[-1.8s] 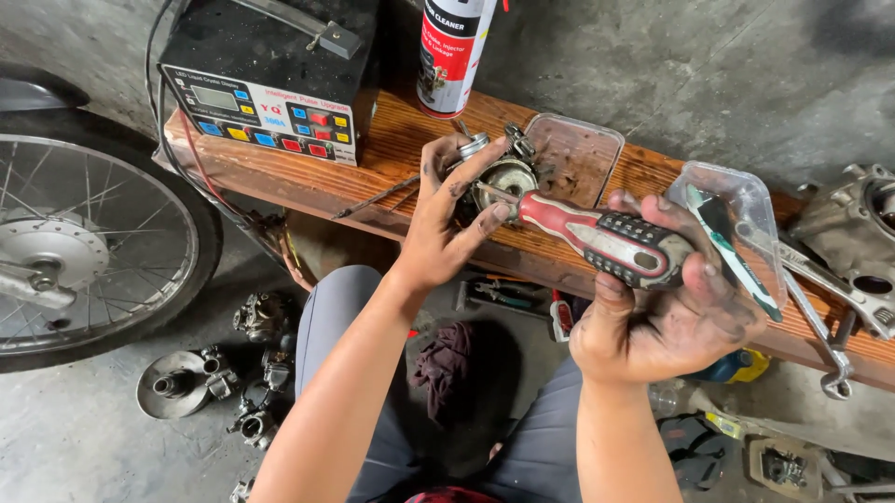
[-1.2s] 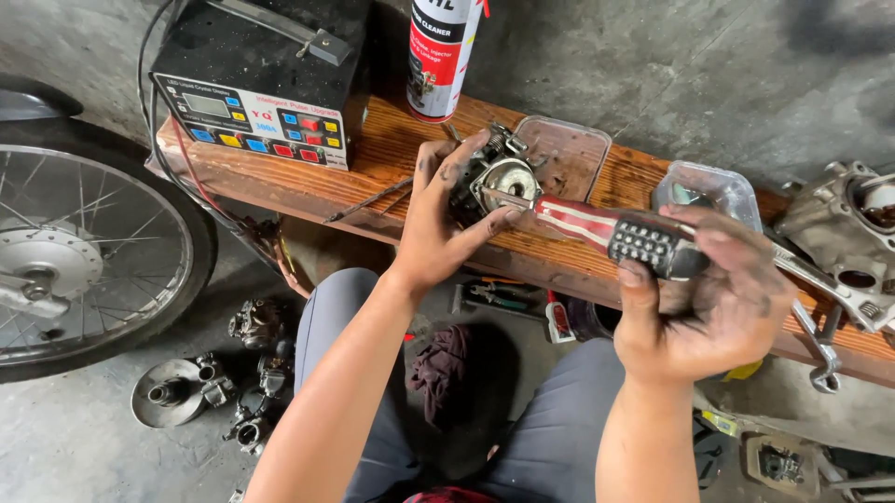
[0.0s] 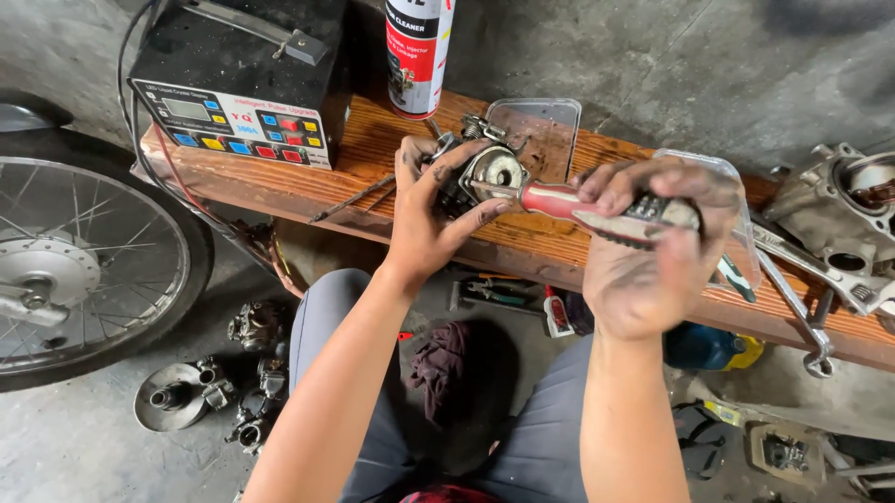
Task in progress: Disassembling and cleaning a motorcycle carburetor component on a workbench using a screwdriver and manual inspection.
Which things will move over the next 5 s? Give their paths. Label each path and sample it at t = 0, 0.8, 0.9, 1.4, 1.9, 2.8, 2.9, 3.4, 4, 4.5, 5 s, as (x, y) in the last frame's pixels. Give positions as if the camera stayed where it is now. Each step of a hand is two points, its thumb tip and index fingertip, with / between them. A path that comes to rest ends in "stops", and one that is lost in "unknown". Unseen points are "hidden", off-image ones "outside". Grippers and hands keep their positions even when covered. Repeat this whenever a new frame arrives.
red and black screwdriver: (587, 208) (577, 213) (579, 210) (580, 210) (578, 217) (569, 216) (573, 221) (577, 219) (581, 217) (576, 214) (584, 208)
right hand: (670, 228)/(669, 199) (651, 246)/(655, 194) (660, 254)/(655, 159) (635, 230)/(656, 198) (626, 225)/(652, 191) (637, 249)/(634, 196) (620, 236)/(650, 200) (627, 226)/(657, 180) (608, 232)/(648, 198) (609, 238)/(654, 191) (622, 242)/(650, 176)

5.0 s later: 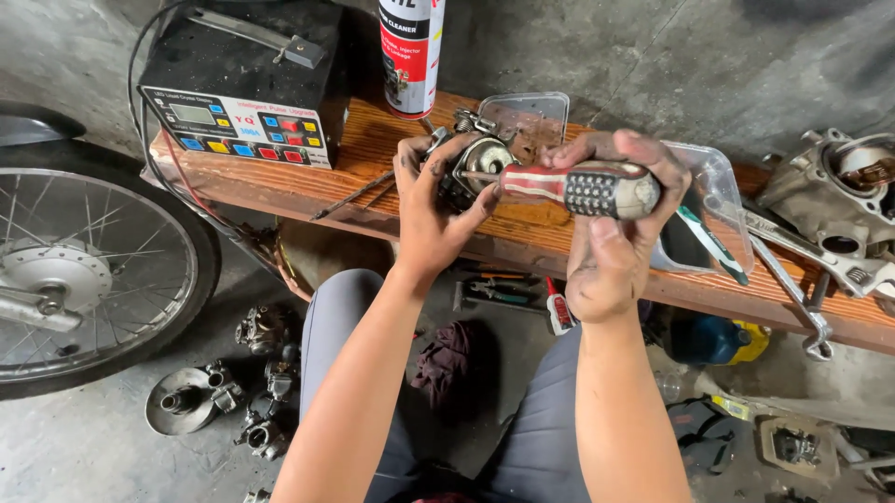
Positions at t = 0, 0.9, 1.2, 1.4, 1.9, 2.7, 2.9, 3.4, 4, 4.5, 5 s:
red and black screwdriver: (564, 186) (558, 199) (555, 200) (554, 203) (569, 193) (563, 193) (562, 192) (559, 196) (566, 194) (559, 181) (557, 188)
right hand: (601, 217)/(624, 151) (565, 229)/(594, 186) (584, 232)/(604, 183) (560, 226)/(616, 196) (580, 212)/(622, 182) (591, 217)/(602, 183) (579, 218)/(602, 186) (574, 222)/(599, 189) (589, 221)/(607, 192) (579, 213)/(623, 168) (555, 218)/(624, 172)

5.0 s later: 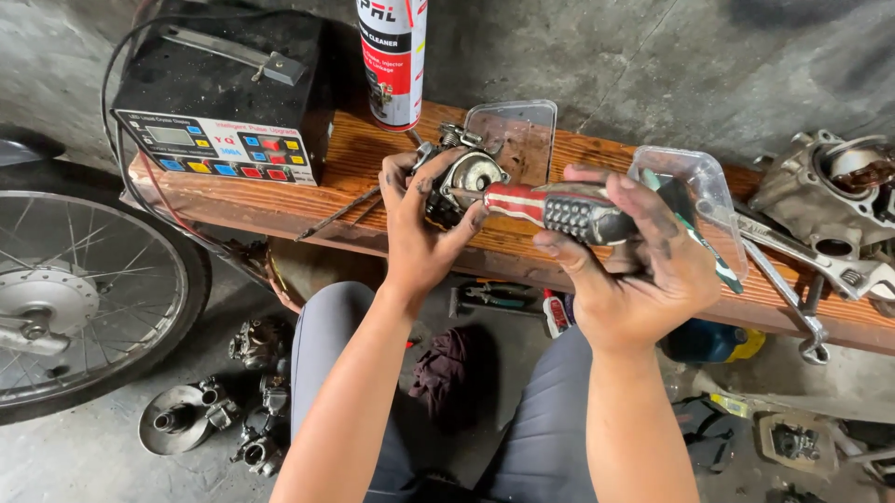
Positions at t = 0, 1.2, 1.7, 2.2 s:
red and black screwdriver: (543, 208) (543, 211) (631, 171) (569, 176)
right hand: (543, 238)/(611, 192) (547, 238)/(618, 196) (642, 211)/(708, 205) (565, 207)/(606, 216)

